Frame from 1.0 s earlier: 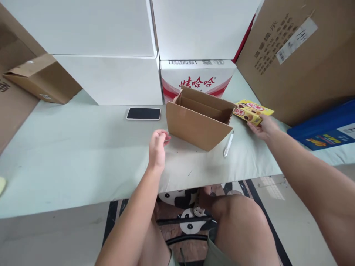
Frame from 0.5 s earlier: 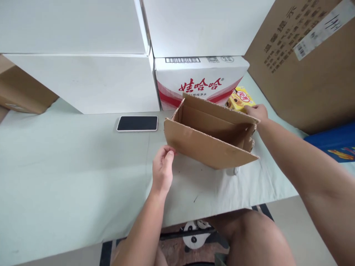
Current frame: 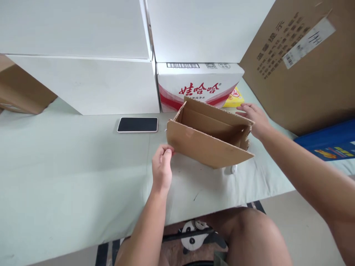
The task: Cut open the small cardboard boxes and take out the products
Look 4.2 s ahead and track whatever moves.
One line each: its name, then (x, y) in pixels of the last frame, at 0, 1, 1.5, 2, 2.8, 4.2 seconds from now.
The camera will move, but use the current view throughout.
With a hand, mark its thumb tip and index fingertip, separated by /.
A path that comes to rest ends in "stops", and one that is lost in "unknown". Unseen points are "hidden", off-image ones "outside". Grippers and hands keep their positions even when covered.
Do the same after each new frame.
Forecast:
open small cardboard box: (210, 136) (273, 119) (251, 109) (235, 101) stops
small brown cardboard box: (23, 87) (23, 87) (23, 87) (23, 87) (23, 87) (36, 124)
left hand: (169, 148)/(174, 153) (157, 157)/(164, 162) (158, 153)/(165, 158) (157, 150)/(164, 155) (90, 169)/(104, 174) (2, 195)/(23, 193)
right hand: (241, 108)/(239, 106) (319, 131)/(320, 129) unknown

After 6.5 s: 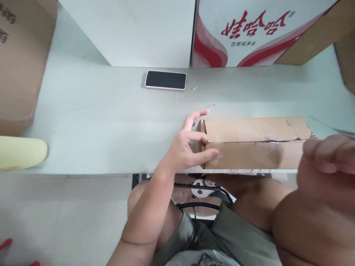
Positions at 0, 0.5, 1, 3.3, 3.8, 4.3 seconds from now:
small brown cardboard box: (254, 144) (263, 135) hidden (271, 136) hidden hidden
left hand: (222, 156)/(205, 154) (232, 156)/(214, 153) (217, 143)/(214, 140) (225, 156)/(226, 134) (223, 154)/(219, 133) (216, 151)/(233, 147)

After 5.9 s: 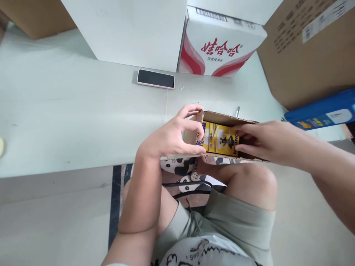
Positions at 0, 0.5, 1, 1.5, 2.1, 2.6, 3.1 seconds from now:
yellow COME ON product carton: (221, 139) (218, 138) (219, 137) (221, 136) (225, 133) (223, 129) (222, 128)
left hand: (203, 152)/(194, 145) (203, 157)/(191, 147) (203, 146)/(193, 140) (202, 142)/(198, 137) (203, 142)/(198, 136) (203, 142)/(199, 135) (200, 142)/(196, 135)
right hand: (237, 145)/(234, 135) (227, 148)/(221, 124) (234, 137)/(244, 143) unknown

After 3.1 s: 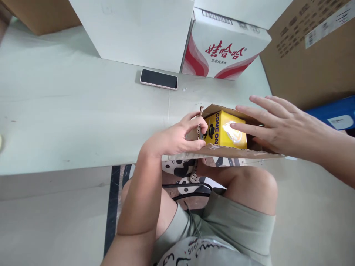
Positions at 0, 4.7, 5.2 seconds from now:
small brown cardboard box: (239, 134) (229, 117) (248, 86)
yellow COME ON product carton: (225, 130) (258, 51) (258, 51)
left hand: (204, 144)/(200, 136) (186, 94)/(189, 94) (185, 94)/(182, 88)

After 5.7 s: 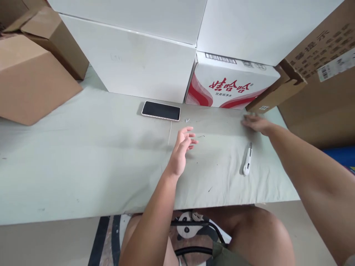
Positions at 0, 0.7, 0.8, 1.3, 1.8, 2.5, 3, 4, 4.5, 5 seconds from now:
white utility knife: (247, 160) (247, 160) (247, 160) hidden hidden (259, 158) (310, 189) hidden hidden (287, 167)
small taped cardboard box: (33, 80) (33, 80) (33, 80) (48, 81) (154, 151) (199, 166) (214, 176) (213, 171) (215, 170) (217, 172)
white product carton with brown squares: hidden hidden hidden hidden hidden hidden hidden hidden (229, 163) (228, 171)
left hand: (188, 137)/(192, 131) (126, 152)/(130, 158) (114, 153)/(117, 159) (95, 150)/(96, 157) (72, 158)/(61, 148) (192, 149)/(181, 139) (205, 163)/(192, 152) (199, 165)/(186, 155) (200, 166)/(187, 154) (184, 167)/(187, 157)

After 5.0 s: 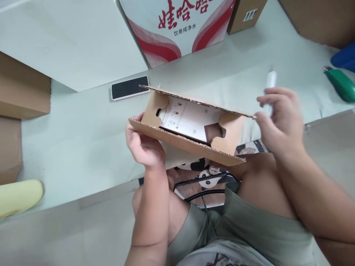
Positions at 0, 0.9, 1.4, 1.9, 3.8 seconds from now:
white utility knife: (270, 90) (232, 90) stops
small taped cardboard box: (191, 127) (194, 138) (205, 133) (199, 137) (190, 139)
white product carton with brown squares: (191, 120) (195, 132) (208, 130) (193, 133) (255, 214)
left hand: (131, 131)/(141, 122) (127, 142)/(147, 150) (137, 145)/(157, 139) (134, 157)/(147, 151) outside/(229, 206)

